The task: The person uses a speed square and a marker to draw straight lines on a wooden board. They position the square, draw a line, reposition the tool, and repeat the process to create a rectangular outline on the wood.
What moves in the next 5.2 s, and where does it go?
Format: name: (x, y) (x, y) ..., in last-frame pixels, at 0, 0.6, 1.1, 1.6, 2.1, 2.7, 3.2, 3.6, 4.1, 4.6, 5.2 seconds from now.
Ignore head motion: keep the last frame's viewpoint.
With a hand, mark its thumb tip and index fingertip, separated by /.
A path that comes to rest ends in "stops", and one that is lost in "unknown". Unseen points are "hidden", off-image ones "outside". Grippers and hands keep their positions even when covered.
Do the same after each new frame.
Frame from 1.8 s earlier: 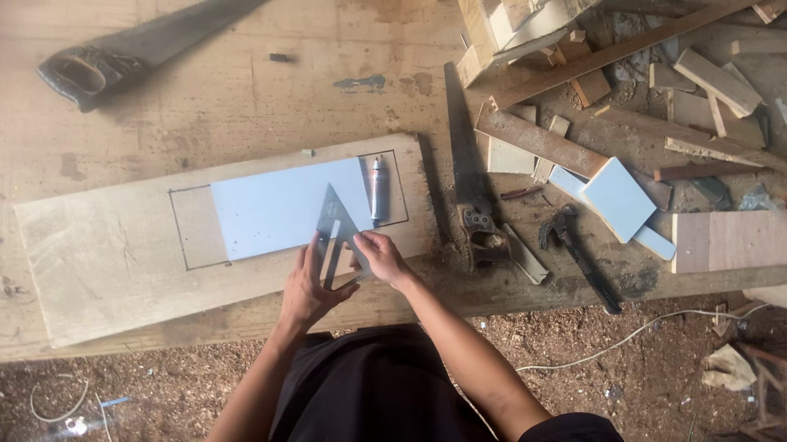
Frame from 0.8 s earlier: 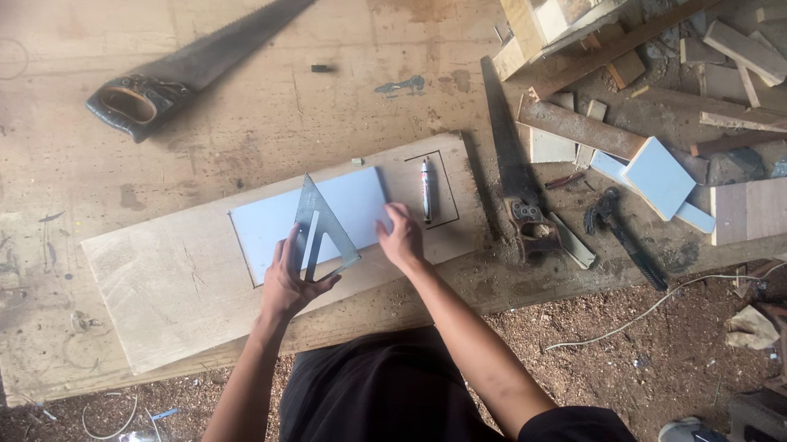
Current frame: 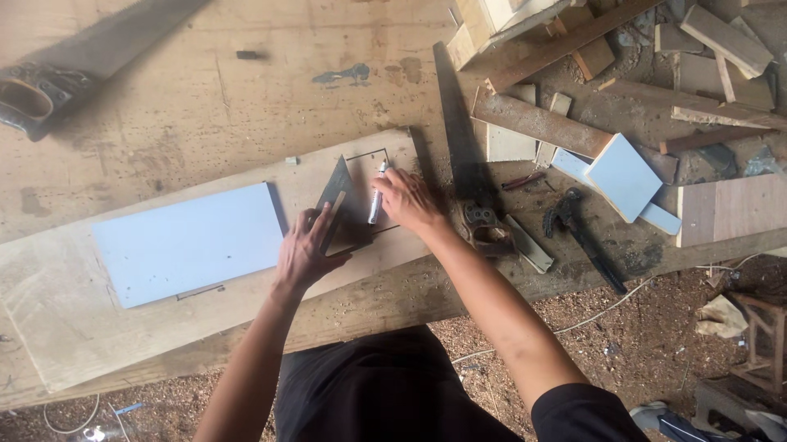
metal speed square: (342, 214) (337, 213) (318, 191) (320, 188) (308, 193) (309, 194) (302, 196) (300, 191) stops
white marker pen: (378, 193) (381, 194) (423, 181) (415, 188) (406, 193) (401, 193) (377, 176) (372, 173) stops
left hand: (349, 259)/(329, 202) (332, 259)/(303, 206) (344, 234)/(294, 218) (368, 246)/(358, 177) (355, 249)/(343, 185) (327, 191)/(323, 155) (315, 178)/(318, 160) (316, 174)/(316, 155) stops
right hand: (386, 194)/(376, 184) (392, 193)/(395, 189) (408, 180)/(411, 181) (401, 182)/(399, 175) (394, 189)/(390, 183) (388, 192)/(383, 186) (364, 179)/(358, 171) (363, 174)/(354, 169) stops

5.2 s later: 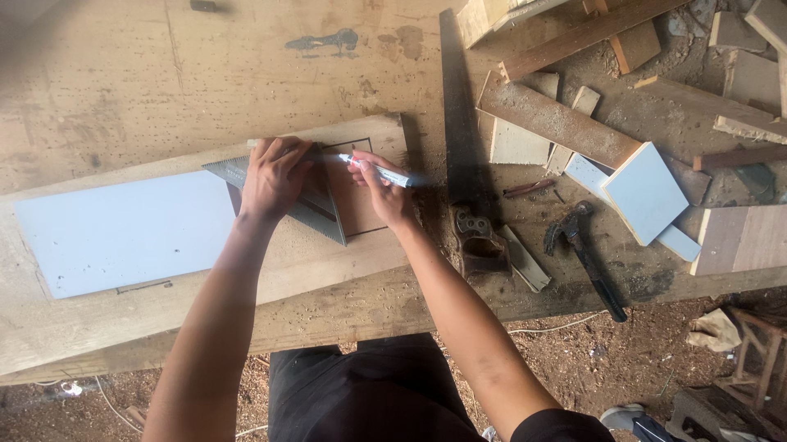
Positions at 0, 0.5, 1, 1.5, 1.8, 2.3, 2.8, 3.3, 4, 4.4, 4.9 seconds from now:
metal speed square: (289, 185) (288, 185) (290, 183) (289, 182) (288, 181) (291, 180) (292, 179) (292, 177) (202, 298) (157, 332) (137, 301)
white marker pen: (375, 171) (374, 171) (369, 172) (358, 163) (355, 164) (374, 229) (379, 249) (382, 247) (315, 270) (264, 267) (191, 195)
pale blue rectangular panel: (129, 233) (129, 233) (129, 233) (129, 233) (129, 233) (129, 233) (129, 233) (129, 233) (129, 233) (205, 245) (104, 167)
left hand: (307, 163)/(309, 143) (307, 164)/(309, 142) (308, 162)/(311, 140) (308, 163)/(310, 141) (310, 161)/(310, 141) (310, 159)/(311, 140) (310, 159)/(312, 139) (311, 156)/(314, 135) (209, 265)/(197, 250) (169, 306)/(159, 289) (154, 282)/(148, 260)
right hand: (367, 163)/(354, 154) (365, 164)/(354, 155) (357, 162)/(348, 153) (341, 157)/(337, 150) (342, 162)/(339, 154) (356, 223)/(352, 215) (363, 242)/(360, 236) (367, 240)/(362, 234) (300, 276)/(296, 259) (253, 274)/(241, 259) (178, 201)/(169, 181)

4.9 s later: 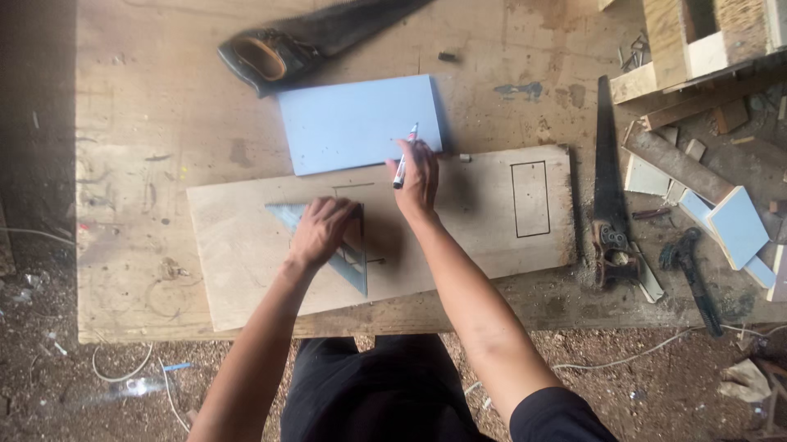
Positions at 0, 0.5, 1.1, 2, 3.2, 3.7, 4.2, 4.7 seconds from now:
metal speed square: (332, 235) (328, 212) (320, 211) (337, 201) stops
white marker pen: (406, 156) (411, 210) (418, 284) (402, 191) (396, 190) (395, 190) (407, 254) (411, 267)
left hand: (347, 223)/(354, 202) (343, 194)/(348, 175) (324, 196)/(337, 174) (350, 183)/(358, 165) (348, 182)/(357, 162) (350, 182)/(358, 162) stops
right hand: (390, 160)/(399, 142) (406, 200)/(398, 186) (399, 277)/(394, 263) (393, 184)/(388, 180) (388, 182)/(381, 177) (385, 185)/(380, 179) (394, 248)/(389, 243) (401, 260)/(394, 258)

